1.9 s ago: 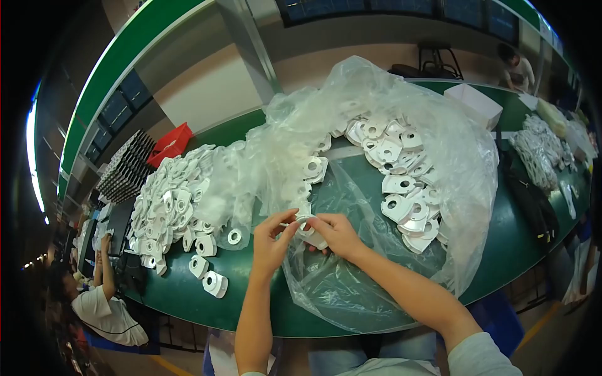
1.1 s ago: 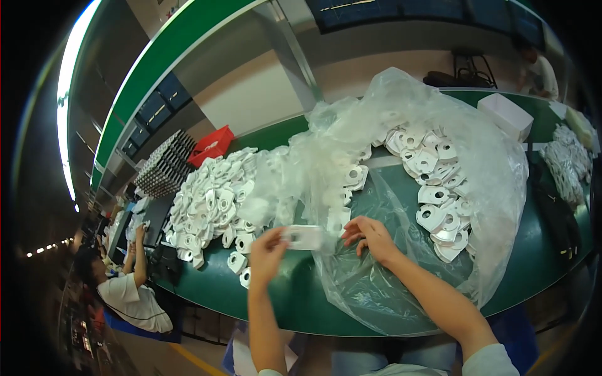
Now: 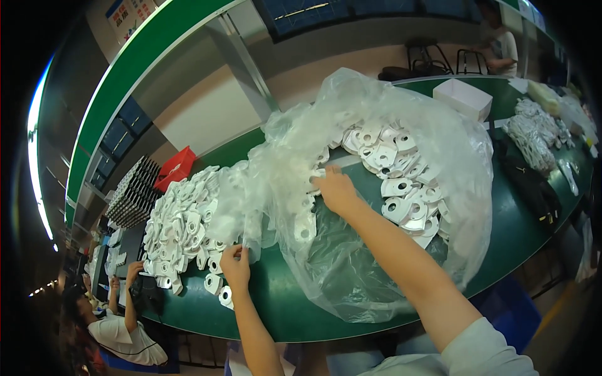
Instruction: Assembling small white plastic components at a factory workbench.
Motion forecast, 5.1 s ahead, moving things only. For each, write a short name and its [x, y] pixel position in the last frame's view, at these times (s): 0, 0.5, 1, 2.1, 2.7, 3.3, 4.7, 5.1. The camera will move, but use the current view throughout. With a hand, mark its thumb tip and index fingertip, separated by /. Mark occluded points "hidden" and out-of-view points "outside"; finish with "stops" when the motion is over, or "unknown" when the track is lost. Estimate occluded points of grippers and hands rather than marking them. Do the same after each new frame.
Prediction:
white plastic plate with hole: [318, 178] [319, 214] [314, 236] [325, 238] [323, 237] stops
white plastic washer: [239, 255] [269, 226] [313, 226] [320, 231] stops
white split ring: hidden hidden hidden hidden hidden [234, 239] [307, 227] [312, 229]
left hand: [243, 249]/[241, 246] [261, 222]/[262, 215] [305, 225]/[301, 215] [265, 218]/[264, 210] [251, 215]/[251, 214] [229, 231]/[228, 232] [306, 231]/[305, 222] [304, 232]/[304, 223]
right hand: [327, 189]/[319, 182] [321, 196]/[320, 201] [320, 222]/[314, 222] [324, 224]/[319, 227] [323, 223]/[318, 227] [320, 225]/[316, 231] [321, 227]/[317, 225] [319, 240]/[314, 229]

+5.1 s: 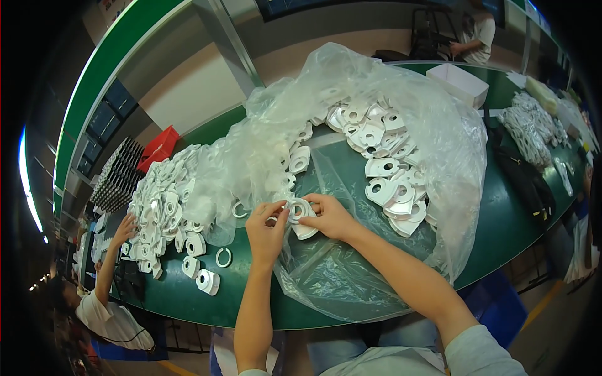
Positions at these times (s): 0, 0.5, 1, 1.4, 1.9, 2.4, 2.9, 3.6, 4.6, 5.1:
white plastic plate with hole: [301, 218] [301, 219] [302, 212] [302, 214] [304, 226] [233, 228] hidden hidden hidden hidden
white plastic washer: [296, 210] [298, 210] [296, 207] [296, 208] [298, 222] [223, 226] hidden hidden hidden hidden
white split ring: [293, 208] [296, 210] [294, 206] [294, 207] [297, 220] [222, 226] hidden hidden hidden hidden
white plastic plate with hole: [208, 281] [208, 281] [208, 281] [208, 281] [208, 281] [208, 281] [208, 281] [187, 244] hidden hidden
white plastic plate with hole: [191, 266] [191, 266] [191, 266] [191, 266] [191, 266] [191, 266] [191, 266] [166, 261] hidden hidden
left hand: [285, 211]/[285, 201] [284, 212]/[285, 204] [282, 210]/[286, 206] [284, 212]/[287, 208] [289, 215]/[289, 212] [212, 221]/[216, 221] [184, 221]/[175, 213] [191, 244]/[187, 232] [169, 238]/[161, 227] [161, 242]/[162, 239]
right hand: [301, 220]/[296, 207] [300, 222]/[295, 208] [301, 210]/[296, 206] [301, 209]/[296, 208] [299, 211]/[297, 216] [311, 195]/[302, 205] [308, 201]/[302, 213] [307, 213]/[304, 219] [315, 212]/[311, 218] [306, 213]/[303, 219]

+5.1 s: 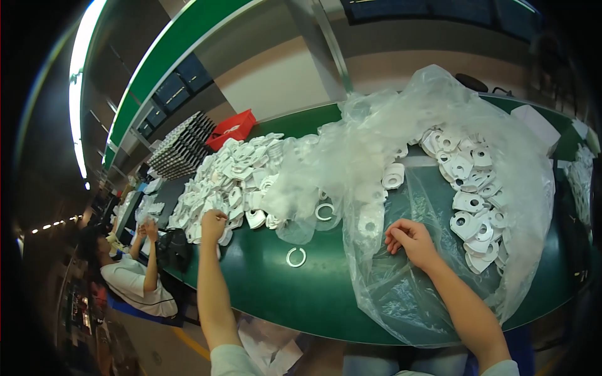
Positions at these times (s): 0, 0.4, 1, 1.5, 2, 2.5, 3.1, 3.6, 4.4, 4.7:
white plastic plate with hole: [393, 176] [393, 176] [393, 176] [395, 174] [415, 209] [402, 221] [384, 240] [385, 247] [386, 239] [386, 231]
white plastic washer: hidden hidden hidden hidden hidden [304, 217] [373, 240] [376, 236] [381, 232] [383, 223]
white split ring: [296, 257] [296, 257] [296, 257] [296, 257] [296, 257] [296, 257] [296, 257] [296, 257] [298, 251] [367, 230]
left hand: [223, 220]/[225, 218] [292, 272]/[296, 267] [411, 306]/[417, 283] [346, 283]/[347, 277] [311, 202]/[305, 190] [306, 222]/[301, 215] [367, 229]/[367, 226] [372, 235]/[366, 227] [299, 253]/[292, 251] [353, 221]/[354, 219]
right hand: [392, 230]/[387, 235] [391, 228]/[388, 233] [496, 131]/[487, 128] [405, 184]/[400, 178] [419, 192]/[409, 186] [405, 215]/[394, 214] [381, 246]/[377, 227] [382, 244]/[378, 235] [390, 226]/[384, 229] [388, 230]/[385, 222]

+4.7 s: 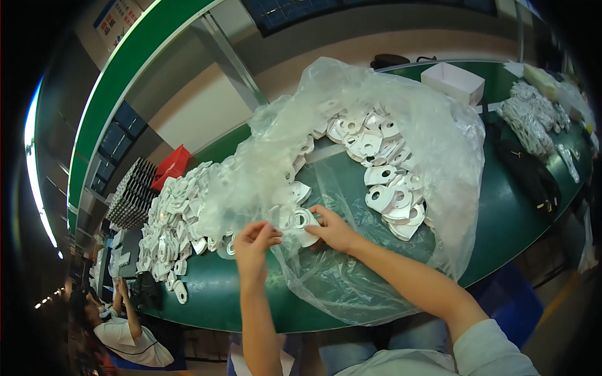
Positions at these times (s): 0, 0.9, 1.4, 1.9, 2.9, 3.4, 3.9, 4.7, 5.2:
white plastic plate with hole: [304, 227] [302, 226] [303, 227] [305, 230] [304, 233] [305, 234] [307, 242] [175, 247] hidden
white plastic washer: [299, 220] [296, 219] [298, 220] [300, 223] [298, 227] [300, 229] [301, 239] hidden hidden
white split ring: [276, 231] [293, 221] [296, 221] [297, 224] [295, 228] [298, 229] [299, 237] hidden hidden
left hand: [267, 226]/[268, 224] [291, 229]/[291, 229] [294, 231]/[294, 231] [289, 230]/[286, 229] [286, 230]/[284, 226] [291, 232]/[290, 226] [292, 234]/[292, 231] [167, 249]/[171, 248] [353, 270]/[351, 251]
right hand: [304, 225]/[302, 219] [305, 223]/[302, 215] [306, 224]/[302, 216] [305, 231]/[303, 217] [304, 236]/[300, 229] [304, 225]/[303, 232] [301, 231]/[303, 238] [309, 224]/[304, 236] [330, 190]/[322, 198]

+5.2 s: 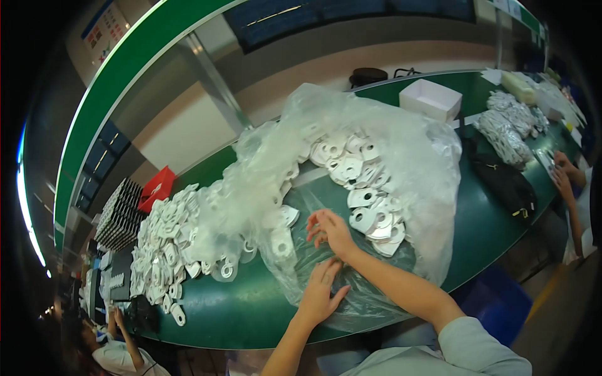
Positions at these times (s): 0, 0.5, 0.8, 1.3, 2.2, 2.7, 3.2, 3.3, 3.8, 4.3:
small clear bag of rings: [220, 228] [220, 228] [218, 229] [221, 219] [218, 221] [214, 221] [214, 222] [212, 223] [207, 216] [223, 210]
left hand: [344, 286]/[341, 268] [351, 289]/[347, 268] [347, 293]/[346, 278] [228, 277]/[227, 272] [216, 260]/[204, 247] [212, 250]/[200, 236] [185, 245]/[178, 250] [183, 248]/[175, 254] [217, 238]/[219, 233] [227, 226]/[223, 221]
right hand: [319, 214]/[311, 221] [347, 154]/[343, 159] [244, 255]/[242, 243] [233, 214]/[236, 213] [225, 212]/[229, 211] [225, 209]/[229, 207] [225, 210]/[230, 209] [221, 212]/[226, 212] [211, 218]/[214, 216] [210, 223]/[213, 222]

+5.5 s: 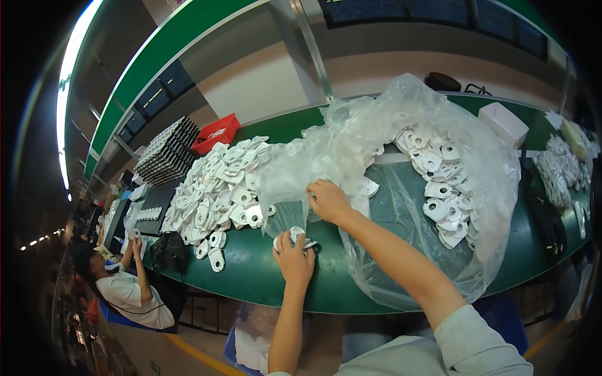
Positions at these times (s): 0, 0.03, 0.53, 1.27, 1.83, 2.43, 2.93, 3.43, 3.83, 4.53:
small clear bag of rings: [287, 183] [287, 184] [295, 184] [294, 174] [307, 169] [290, 179] stops
bunch of white washers: [294, 240] [295, 242] [293, 249] [284, 252] stops
bunch of white split rings: hidden hidden hidden [329, 180] [329, 180] [312, 195] [319, 204] [325, 233] stops
left hand: [307, 245]/[302, 234] [309, 249]/[304, 237] [304, 259]/[292, 235] [301, 186]/[299, 177] [324, 175]/[329, 173] [322, 205]/[318, 193] [325, 218]/[319, 208] [328, 250]/[323, 239] [323, 240]/[320, 222] [281, 279]/[276, 268]
right hand: [311, 196]/[311, 193] [311, 198]/[311, 193] [350, 204]/[343, 193] [388, 220]/[384, 218] [390, 218]/[386, 217] [387, 218]/[383, 217] [386, 217]/[383, 217] [387, 217]/[384, 216] [389, 216]/[384, 214] [427, 214]/[432, 196]

